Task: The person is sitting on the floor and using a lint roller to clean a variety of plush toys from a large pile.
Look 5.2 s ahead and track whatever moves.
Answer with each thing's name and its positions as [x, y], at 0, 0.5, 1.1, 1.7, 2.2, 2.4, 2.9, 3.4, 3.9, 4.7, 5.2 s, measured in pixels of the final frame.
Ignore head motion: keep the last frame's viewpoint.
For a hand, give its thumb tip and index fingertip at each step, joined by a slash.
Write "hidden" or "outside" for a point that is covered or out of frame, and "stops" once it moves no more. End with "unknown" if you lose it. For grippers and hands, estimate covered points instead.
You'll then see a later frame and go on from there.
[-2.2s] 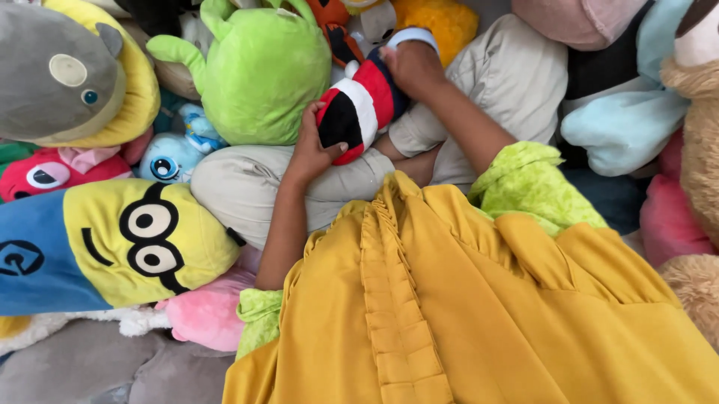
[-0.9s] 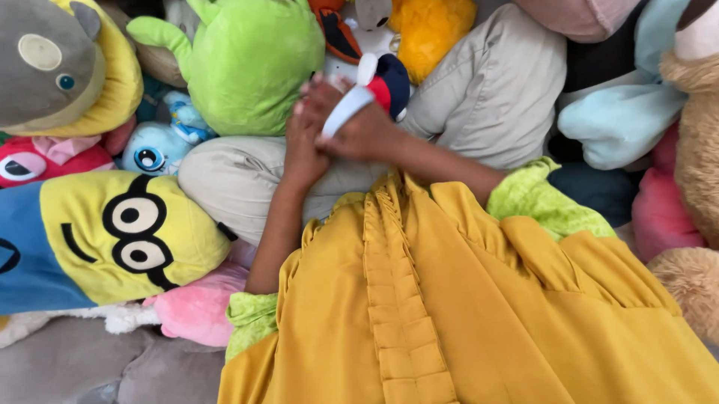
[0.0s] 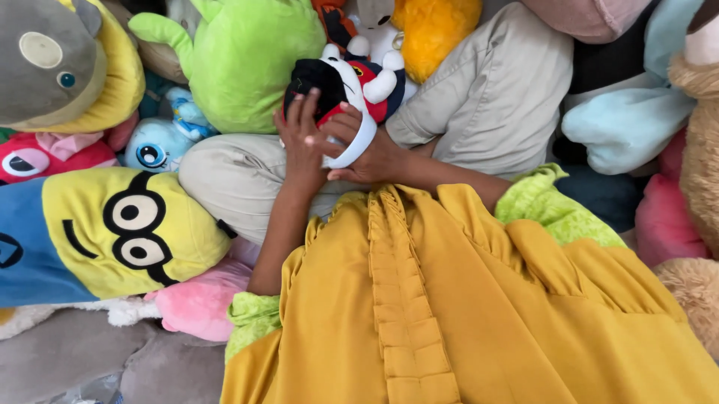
small red, white and navy plush toy with black cap: [344, 90] [337, 104] [355, 91] [345, 106] [350, 91] [347, 98] [358, 82] [361, 84] [340, 94] [348, 101] [349, 95]
small white cleaning brush with loop handle: [354, 139] [406, 53] [332, 128] [376, 46] [406, 55] [402, 54] [343, 111] [341, 116] [387, 56] [373, 65] [408, 48]
left hand: [336, 128]/[332, 124] [316, 116]/[284, 102] [328, 121]/[307, 85] [351, 135]/[299, 93] [373, 107]/[330, 68] [330, 116]/[313, 83] [323, 121]/[313, 80] [326, 118]/[320, 88] [335, 99]/[308, 95] [332, 119]/[313, 104] [334, 117]/[304, 86]
right hand: [323, 179]/[313, 139] [378, 52]/[389, 29] [305, 141]/[290, 108] [357, 62]/[359, 62] [379, 65]/[384, 35] [375, 66]/[383, 34] [316, 128]/[312, 80] [311, 138]/[295, 97] [365, 63]/[370, 69] [355, 76]/[358, 89] [385, 51]/[390, 62]

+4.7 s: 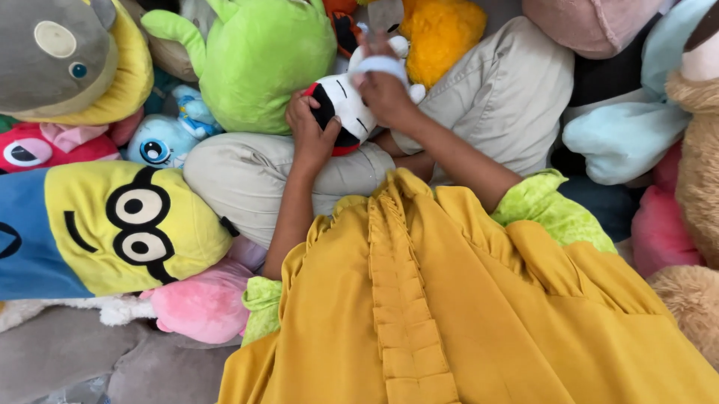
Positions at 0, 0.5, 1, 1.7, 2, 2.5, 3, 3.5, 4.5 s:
small red, white and navy plush toy with black cap: [353, 103] [354, 98] [342, 111] [339, 112] [345, 110] [343, 109] [363, 102] [344, 110] [380, 119]
small white cleaning brush with loop handle: [379, 68] [413, 53] [399, 56] [380, 69] [350, 87] [355, 89] [409, 48] [420, 66] [396, 63]
left hand: [336, 121]/[317, 105] [339, 119]/[309, 87] [338, 147]/[342, 133] [344, 152]/[346, 143] [344, 152]/[346, 138] [337, 151]/[343, 147] [347, 147]/[317, 138] [402, 126]/[393, 75] [373, 114]/[363, 97]
right hand: [361, 79]/[362, 91] [390, 55]/[393, 66] [384, 71]/[381, 76] [361, 83]/[367, 93] [338, 107]/[339, 116] [314, 101]/[322, 98] [411, 35]/[396, 35] [418, 54]/[405, 45] [377, 92]/[371, 84]

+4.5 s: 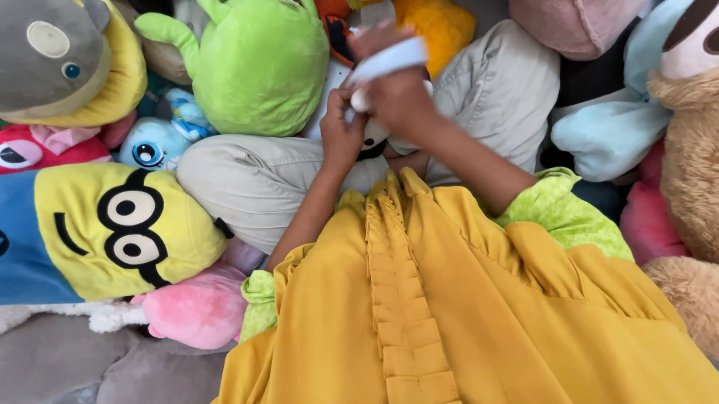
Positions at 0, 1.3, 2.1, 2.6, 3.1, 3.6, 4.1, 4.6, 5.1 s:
small red, white and navy plush toy with black cap: [373, 118] [378, 104] [363, 100] [347, 98] [331, 101] [330, 104] [346, 100] [343, 98] [353, 97]
small white cleaning brush with loop handle: [388, 61] [413, 36] [409, 56] [388, 77] [347, 91] [366, 68] [405, 55] [405, 47] [416, 50]
left hand: [366, 113]/[356, 96] [375, 125]/[366, 120] [337, 114]/[318, 108] [321, 144]/[317, 117] [328, 130]/[290, 104] [321, 136]/[293, 106] [319, 138]/[291, 108] [319, 137]/[292, 108] [326, 140]/[297, 111]
right hand: [369, 89]/[363, 82] [396, 56]/[402, 56] [415, 35]/[398, 32] [374, 103]/[376, 53] [337, 119]/[320, 93] [360, 95]/[347, 89] [390, 76]/[379, 56] [387, 57]/[384, 17] [404, 74]/[408, 59]

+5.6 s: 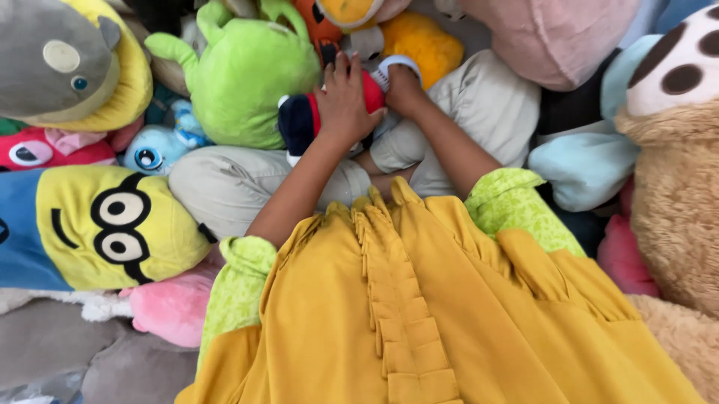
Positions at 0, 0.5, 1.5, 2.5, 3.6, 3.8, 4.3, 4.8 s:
small red, white and navy plush toy with black cap: [331, 112] [368, 95] [344, 109] [342, 108] [340, 118] [322, 120] [315, 111] [311, 106]
small white cleaning brush with loop handle: [393, 70] [431, 50] [411, 70] [409, 68] [378, 67] [369, 89] [364, 124] [311, 142]
left hand: [381, 110]/[352, 54] [358, 129]/[318, 60] [302, 101]/[301, 79] [305, 103]/[299, 81] [312, 103]/[322, 81] [285, 102]/[306, 84] [304, 131]/[275, 127] [274, 126]/[277, 108]
right hand: [387, 90]/[388, 78] [429, 72]/[425, 27] [398, 90]/[399, 45] [400, 85]/[404, 39] [383, 81]/[375, 70] [372, 112]/[355, 67] [356, 137]/[357, 99] [290, 157]/[278, 134]

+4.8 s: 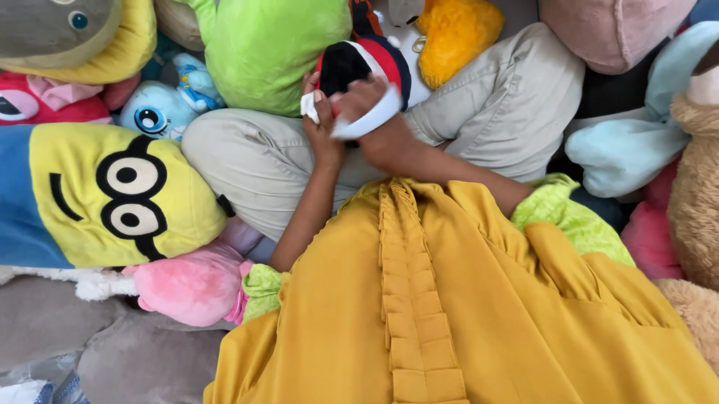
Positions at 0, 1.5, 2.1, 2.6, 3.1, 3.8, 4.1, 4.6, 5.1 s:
small red, white and navy plush toy with black cap: [359, 76] [382, 99] [377, 100] [376, 105] [347, 107] [331, 100] [338, 96] [338, 99] [369, 90]
small white cleaning brush with loop handle: [366, 116] [417, 41] [444, 40] [438, 72] [378, 112] [372, 37] [393, 26] [391, 38] [404, 64]
left hand: [319, 96]/[321, 76] [360, 111]/[360, 85] [360, 108]/[325, 85] [375, 100]/[326, 94] [339, 118]/[301, 104] [323, 129]/[288, 98] [320, 134]/[294, 97] [313, 131]/[289, 92] [353, 145]/[330, 107]
right hand: [341, 131]/[331, 105] [407, 60]/[401, 28] [437, 60]/[444, 38] [439, 93]/[435, 51] [352, 126]/[354, 91] [372, 61]/[364, 41] [401, 47]/[388, 26] [400, 61]/[384, 42] [395, 93]/[379, 62]

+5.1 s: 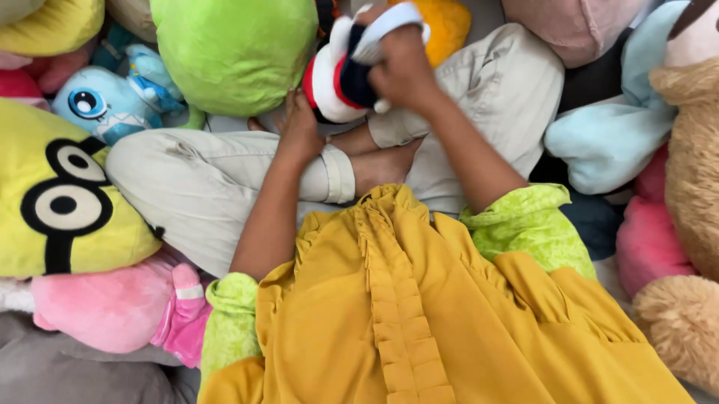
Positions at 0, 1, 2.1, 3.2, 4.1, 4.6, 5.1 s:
small red, white and navy plush toy with black cap: [346, 76] [386, 92] [378, 108] [357, 82] [363, 103] [369, 106] [363, 108]
small white cleaning brush with loop handle: [388, 29] [392, 142] [430, 48] [388, 140] [452, 45] [455, 44] [423, 37]
left hand: [327, 138]/[302, 92] [368, 95]/[359, 82] [360, 108]/[350, 88] [330, 92]/[284, 80] [327, 120]/[306, 98] [337, 129]/[326, 106] [330, 130]/[322, 109]
right hand: [376, 65]/[360, 24] [364, 150]/[358, 117] [423, 76]/[421, 65] [383, 167]/[379, 147] [417, 52]/[435, 3] [426, 53]/[446, 10] [400, 49]/[403, 3]

